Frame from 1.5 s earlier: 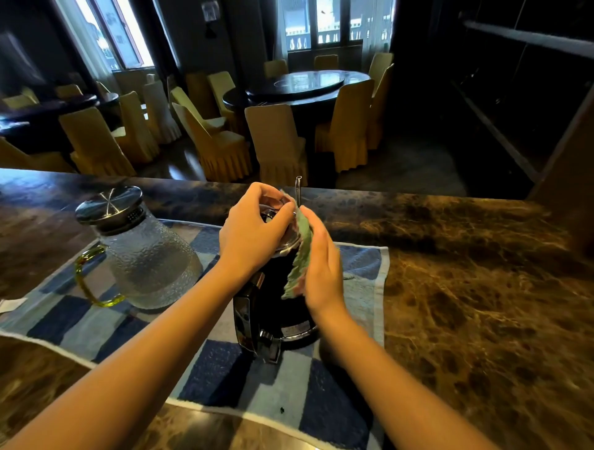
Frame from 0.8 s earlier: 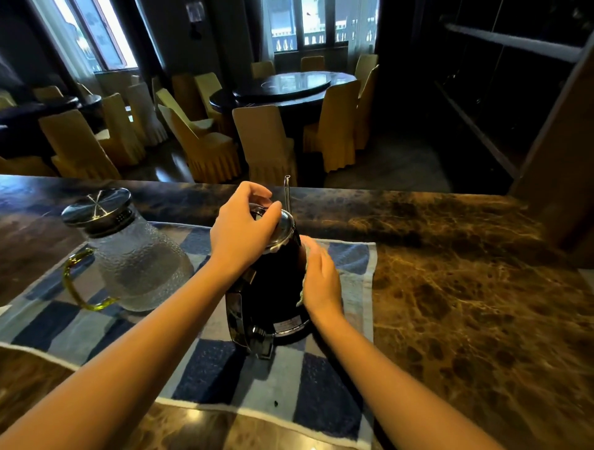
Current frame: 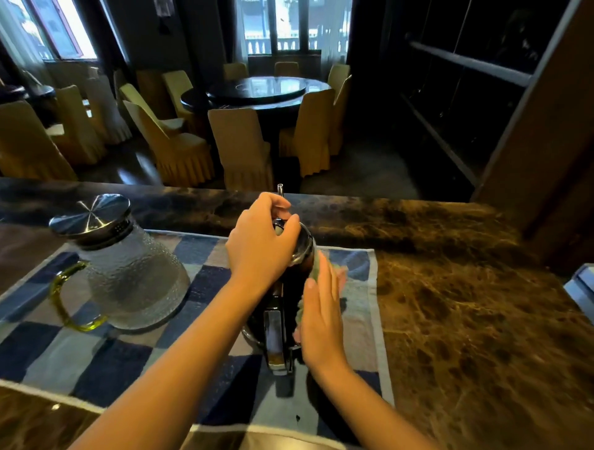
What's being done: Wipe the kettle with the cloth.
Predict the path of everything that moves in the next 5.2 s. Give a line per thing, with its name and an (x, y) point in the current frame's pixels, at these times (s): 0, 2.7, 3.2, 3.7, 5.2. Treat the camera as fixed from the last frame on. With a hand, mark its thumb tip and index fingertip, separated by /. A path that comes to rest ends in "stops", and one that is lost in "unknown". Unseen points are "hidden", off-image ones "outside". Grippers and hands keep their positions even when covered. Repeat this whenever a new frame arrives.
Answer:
black gooseneck kettle: (281, 292) (267, 293) (279, 285) (280, 290) (268, 290)
pink and green cloth: (315, 278) (256, 230) (241, 244) (218, 266) (247, 268)
left hand: (294, 212)/(286, 202) (263, 222)/(269, 224) (235, 238)/(273, 251) (196, 267)/(264, 248) (241, 261)/(261, 263)
right hand: (310, 276)/(319, 244) (249, 213)/(248, 221) (256, 202)/(251, 209) (251, 207)/(246, 215) (255, 207)/(250, 218)

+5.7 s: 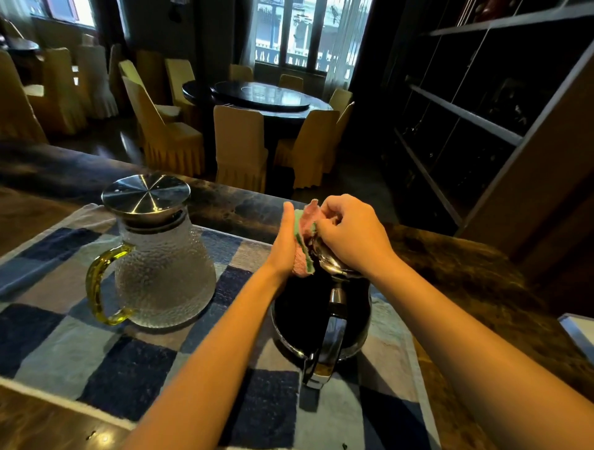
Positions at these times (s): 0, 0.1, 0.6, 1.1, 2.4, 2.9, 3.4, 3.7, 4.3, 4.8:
pink and green cloth: (304, 238) (305, 244) (296, 272) (284, 278) (281, 285) (298, 270) (311, 281) (293, 277) (291, 248) (286, 308)
left hand: (293, 201)/(331, 215) (320, 208)/(337, 214) (312, 223)/(330, 236) (304, 254)/(310, 262) (294, 258)/(312, 275) (309, 223)/(335, 236) (316, 237)/(339, 254) (311, 219)/(329, 228) (315, 214)/(331, 213) (292, 263)/(315, 260)
right hand: (318, 214)/(321, 226) (321, 214)/(323, 226) (320, 211)/(319, 224) (320, 213)/(316, 221) (320, 215)/(316, 224) (317, 211)/(315, 221) (314, 213)/(311, 219) (316, 213)/(315, 206) (329, 210)/(325, 193) (328, 213)/(324, 197)

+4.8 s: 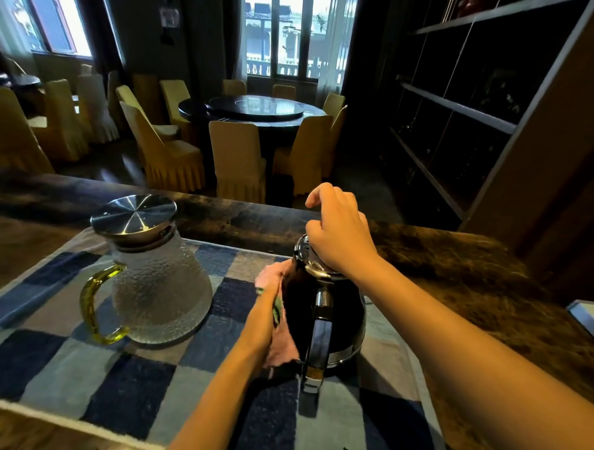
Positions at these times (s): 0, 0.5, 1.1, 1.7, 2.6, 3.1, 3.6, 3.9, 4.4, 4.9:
black gooseneck kettle: (321, 307) (322, 289) (331, 304) (330, 307) (323, 308) (324, 307) (322, 305) (333, 303) (323, 304) (328, 297)
pink and green cloth: (278, 315) (321, 316) (324, 314) (343, 348) (322, 363) (318, 347) (339, 368) (328, 351) (335, 371) (354, 370)
left hand: (281, 270)/(303, 266) (319, 275)/(330, 291) (344, 297)/(334, 291) (328, 319)/(323, 325) (293, 349)/(305, 345) (295, 278)/(316, 291) (340, 336)/(325, 353) (319, 275)/(322, 284) (340, 357)/(317, 350) (343, 312)/(340, 358)
right hand: (313, 218)/(308, 203) (310, 226)/(309, 206) (303, 227)/(304, 209) (304, 222)/(305, 211) (297, 224)/(295, 218) (299, 223)/(292, 223) (295, 220)/(290, 227) (295, 220)/(291, 231) (297, 220)/(291, 232) (300, 215)/(293, 227)

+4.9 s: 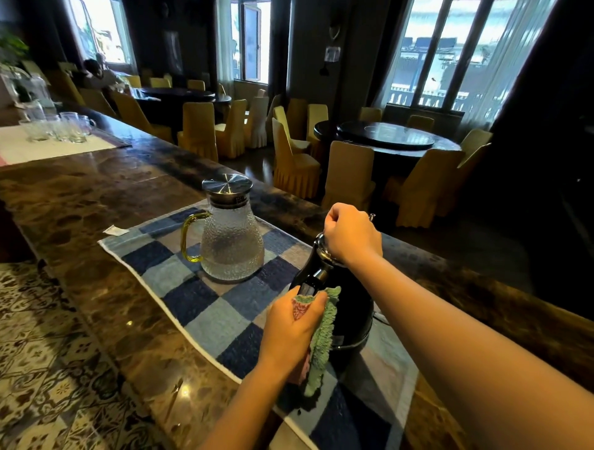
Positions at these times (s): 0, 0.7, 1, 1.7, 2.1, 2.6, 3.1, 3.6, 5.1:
pink and green cloth: (316, 336) (313, 337) (318, 322) (311, 335) (320, 324) (299, 336) (309, 238) (433, 215) (332, 242)
left hand: (325, 290)/(308, 321) (278, 303)/(290, 332) (307, 270)/(309, 281) (276, 306)/(299, 312) (304, 263)/(300, 298) (276, 280)/(275, 318) (303, 186)/(321, 208) (360, 226)/(361, 218) (337, 226)/(351, 223)
right hand: (332, 213)/(326, 223) (330, 217)/(322, 226) (329, 215)/(324, 224) (328, 215)/(322, 223) (330, 215)/(324, 225) (329, 213)/(325, 220) (315, 210)/(315, 204) (448, 192)/(445, 185) (357, 210)/(344, 217)

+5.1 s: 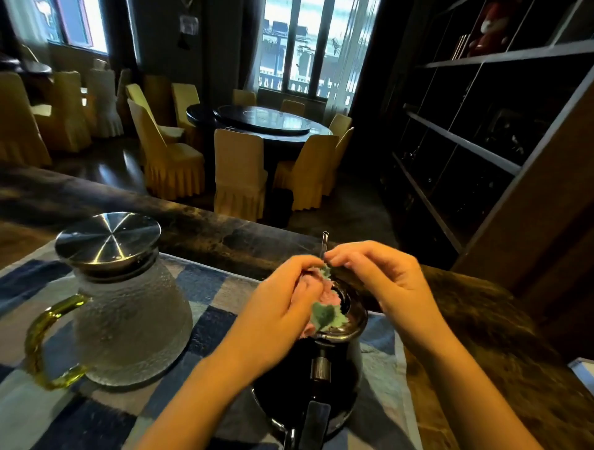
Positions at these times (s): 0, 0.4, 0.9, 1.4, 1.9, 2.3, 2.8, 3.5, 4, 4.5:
black gooseneck kettle: (313, 366) (312, 366) (314, 366) (318, 373) (323, 375) (318, 369) (323, 358) (304, 374) stops
pink and green cloth: (320, 302) (330, 308) (335, 297) (344, 323) (322, 318) (317, 310) (340, 295) (374, 334) (366, 340) (366, 371)
left hand: (324, 279)/(335, 267) (332, 288)/(339, 247) (325, 286)/(339, 258) (343, 307)/(352, 245) (360, 376)/(301, 258) (351, 370)/(306, 270) (352, 371)/(323, 265) (296, 368)/(321, 289) (346, 397)/(345, 272) (355, 379)/(345, 281)
right hand: (347, 253)/(329, 263) (360, 273)/(320, 270) (347, 277)/(320, 264) (324, 291)/(321, 256) (344, 311)/(334, 284) (334, 339)/(325, 336) (344, 286)/(321, 273) (357, 324)/(349, 331) (351, 344)/(339, 357) (393, 361)/(362, 347)

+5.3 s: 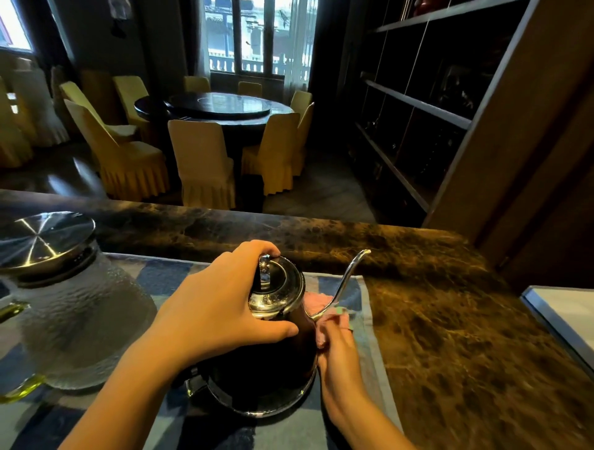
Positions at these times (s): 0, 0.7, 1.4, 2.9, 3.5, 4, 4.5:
black gooseneck kettle: (266, 341) (264, 342) (265, 342) (261, 342) (265, 334) (273, 327) (280, 325)
pink and green cloth: (323, 311) (343, 277) (334, 295) (326, 331) (329, 306) stops
left hand: (302, 330)/(289, 243) (300, 336)/(287, 247) (301, 333)/(286, 241) (303, 331)/(283, 238) (287, 337)/(260, 253) (263, 310)/(247, 251) (277, 315)/(248, 260)
right hand: (322, 315)/(310, 305) (331, 282)/(333, 277) (326, 289)/(322, 293) (337, 360)/(308, 349) (342, 312)/(310, 297) (318, 307)/(311, 287) (321, 305)/(308, 288)

